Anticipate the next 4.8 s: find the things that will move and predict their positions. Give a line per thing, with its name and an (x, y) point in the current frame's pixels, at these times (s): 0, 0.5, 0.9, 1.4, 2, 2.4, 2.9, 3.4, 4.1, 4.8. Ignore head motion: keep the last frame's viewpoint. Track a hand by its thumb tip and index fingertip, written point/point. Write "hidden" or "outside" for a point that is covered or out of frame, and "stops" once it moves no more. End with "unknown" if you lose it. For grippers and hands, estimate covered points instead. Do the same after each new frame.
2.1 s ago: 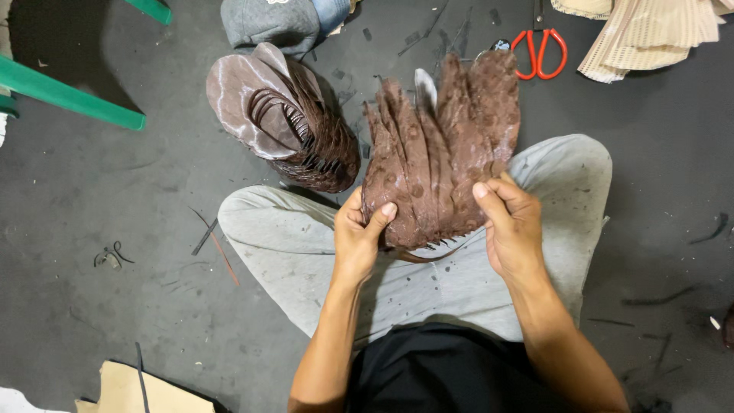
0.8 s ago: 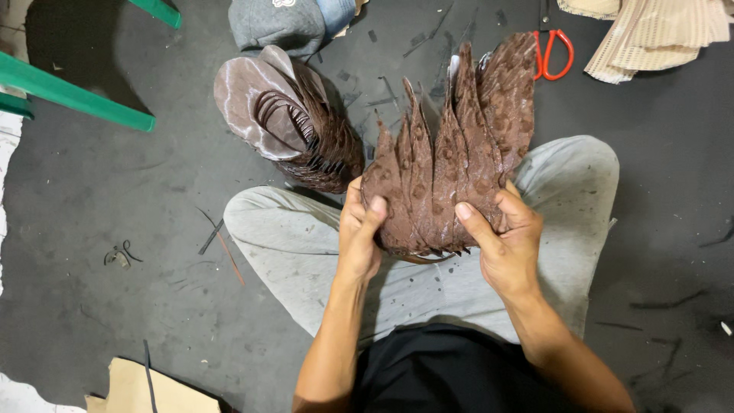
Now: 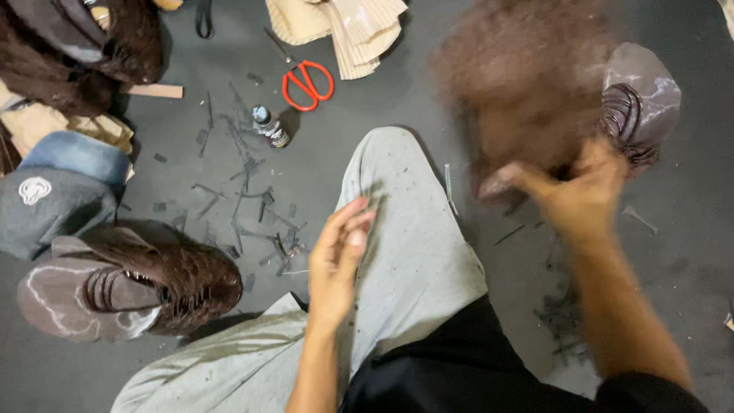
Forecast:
stack of brown shoe uppers: (528, 98) (551, 96) (565, 96) (491, 197) (487, 182) (699, 16) (659, 107) (600, 104) hidden hidden
large stack of brown shoe uppers: (132, 285) (132, 285) (132, 285) (132, 285) (132, 285) (132, 285) (132, 285) (132, 285) (129, 272) (138, 253)
left hand: (360, 236)/(360, 205) (282, 271)/(282, 254) (407, 240)/(395, 204) (420, 224)/(401, 176) (430, 212)/(396, 155) (413, 218)/(374, 162) (315, 273)/(300, 244) (164, 291)/(139, 278) (137, 291)/(137, 313) (107, 289)/(110, 283)
right hand: (516, 172)/(576, 160) (640, 114)/(712, 85) (564, 187)/(617, 159) (592, 233)/(559, 160) (507, 210)/(517, 147) (705, 109)/outside (664, 170)/(642, 149) (572, 159)/(586, 115) (320, 206)/(316, 194) (288, 200)/(280, 190)

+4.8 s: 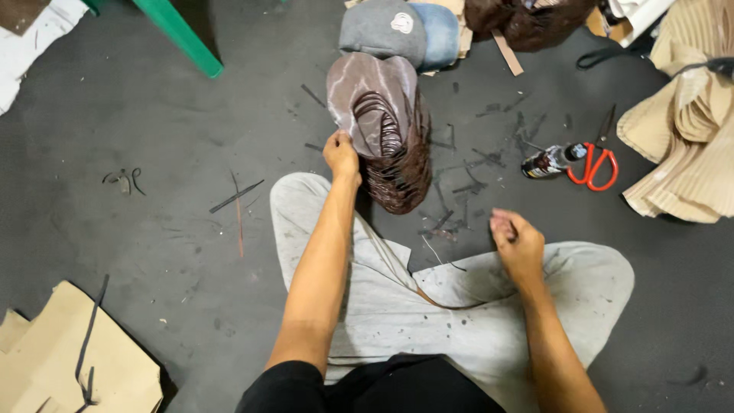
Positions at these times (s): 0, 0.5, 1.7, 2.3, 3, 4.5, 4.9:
small stack of brown shoe uppers: hidden hidden (465, 199) (471, 196) (281, 179) (300, 177) (300, 175)
left hand: (343, 124)/(343, 122) (327, 119)/(348, 113) (429, 224)/(425, 218) (434, 230)/(433, 222) (262, 215)/(263, 194) (276, 215)/(280, 192) (281, 208)/(286, 187)
right hand: (492, 219)/(495, 208) (352, 158)/(365, 115) (489, 229)/(466, 208) (501, 239)/(490, 212) (363, 161)/(386, 131) (360, 172)/(369, 138) (391, 119)/(409, 143)

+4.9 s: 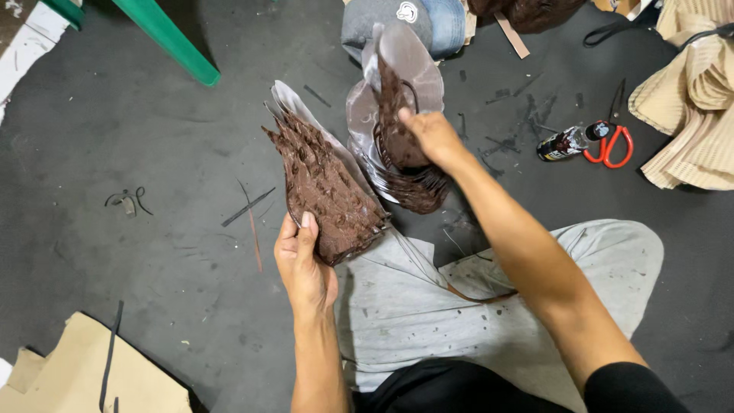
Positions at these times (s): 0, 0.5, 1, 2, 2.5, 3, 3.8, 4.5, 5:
small stack of brown shoe uppers: (325, 181) (329, 182) (327, 181) (421, 159) (322, 179) (309, 197) (468, 191) (493, 198) (636, 150)
single shoe upper with grey lining: (407, 92) (416, 105) (525, 84) (533, 80) stops
small dark glue bottle: (570, 141) (570, 141) (607, 270) outside hidden hidden hidden hidden hidden
left hand: (309, 217)/(310, 195) (314, 216)/(314, 193) (310, 223)/(310, 197) (396, 195)/(395, 171) (299, 221)/(296, 193) (299, 238)/(292, 213) (432, 234)/(434, 218) (468, 243)/(470, 251) (411, 200)/(414, 180)
right hand: (401, 114)/(420, 136) (438, 105)/(435, 116) (554, 103)/(569, 91) outside (487, 203)/(484, 181) (384, 126)/(382, 126) (512, 223)/(486, 201) (493, 263)/(496, 219) (579, 211)/(601, 205)

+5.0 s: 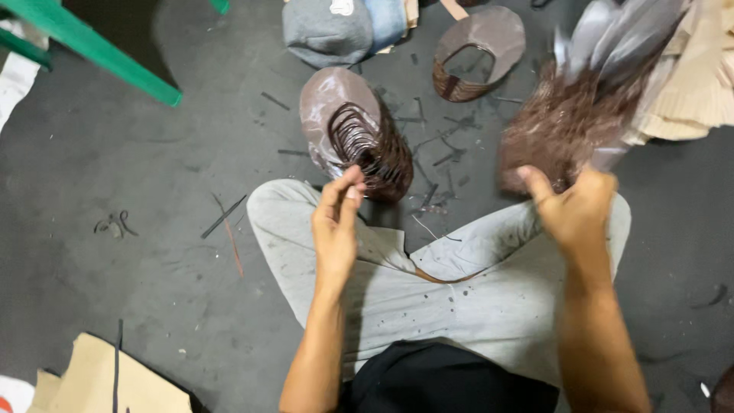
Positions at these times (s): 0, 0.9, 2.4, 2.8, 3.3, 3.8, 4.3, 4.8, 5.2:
large stack of brown shoe uppers: (356, 134) (353, 138) (454, 178) (454, 179) (452, 183) (454, 181) (466, 177) stops
left hand: (356, 190)/(358, 170) (363, 189)/(382, 186) (401, 221)/(392, 206) (401, 222)/(397, 208) (383, 223)/(382, 207) (375, 222)/(378, 209) (373, 223)/(379, 203) (372, 226)/(377, 211) (377, 231)/(383, 214)
right hand: (528, 179)/(550, 169) (375, 185)/(379, 164) (443, 218)/(455, 189) (449, 219)/(459, 191) (444, 224)/(457, 198) (443, 231)/(457, 203) (447, 237)/(454, 217) (453, 233)/(466, 209) (450, 233)/(458, 214)

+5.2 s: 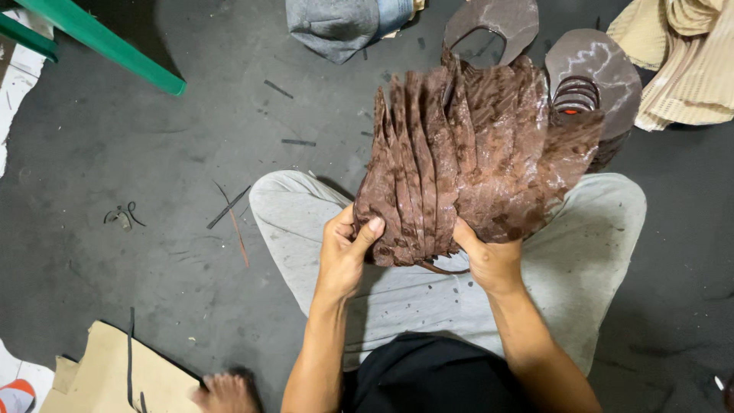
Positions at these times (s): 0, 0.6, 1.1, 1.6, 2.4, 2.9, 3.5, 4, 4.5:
large stack of brown shoe uppers: (470, 163) (486, 176) (503, 180) (545, 163) (469, 170) (522, 87) (376, 101) (330, 113) (364, 109)
single brown patterned shoe upper: hidden hidden hidden (416, 146) (416, 146) (416, 146) (416, 146) (416, 169) (433, 167)
left hand: (380, 221)/(386, 203) (382, 217)/(385, 198) (397, 217)/(401, 199) (381, 209)/(385, 194) (404, 220)/(395, 197) (255, 216)/(275, 190) (208, 231)/(254, 235) (224, 145)/(261, 152) (307, 136)/(337, 127)
right hand: (455, 223)/(464, 203) (464, 212)/(476, 201) (488, 198)/(535, 183) (521, 195)/(566, 175) (488, 201)/(517, 175) (481, 111)/(501, 88) (381, 141)/(373, 133) (446, 165)/(454, 157) (347, 187)/(362, 135)

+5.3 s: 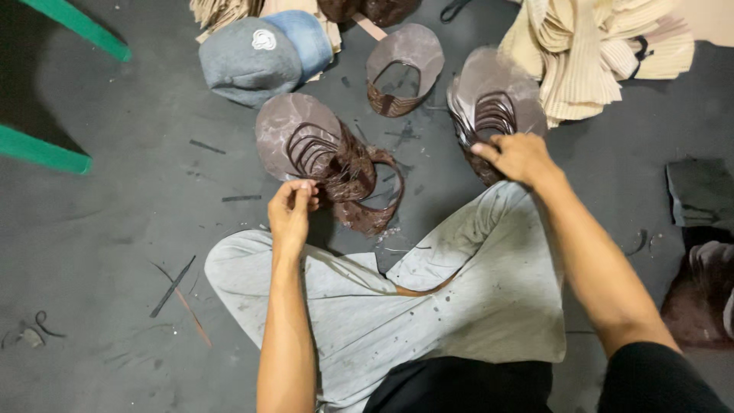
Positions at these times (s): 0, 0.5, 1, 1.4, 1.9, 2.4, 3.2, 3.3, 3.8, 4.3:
large stack of brown shoe uppers: (315, 149) (315, 149) (315, 149) (315, 149) (315, 149) (315, 149) (308, 148) (313, 151) (309, 139) (341, 136)
small stack of brown shoe uppers: (497, 112) (678, 139) outside outside outside hidden hidden hidden hidden hidden
single shoe upper with grey lining: (405, 70) (405, 70) (405, 70) (405, 70) (405, 70) (405, 70) (346, 24) (291, 85) (303, 119) (354, 123)
single brown patterned shoe upper: (373, 197) (373, 197) (373, 197) (373, 197) (373, 197) (373, 197) (373, 197) (373, 197) (368, 196) (405, 189)
left hand: (305, 185)/(312, 185) (280, 207)/(283, 208) (284, 210)/(288, 212) (289, 209)/(292, 210) (293, 204)/(299, 207) (293, 192)/(281, 180) (273, 153)/(295, 157) (267, 154)/(294, 156) (310, 152)/(273, 170) (301, 181)/(261, 145)
right hand: (477, 152)/(491, 142) (606, 195)/(638, 211) outside outside unknown

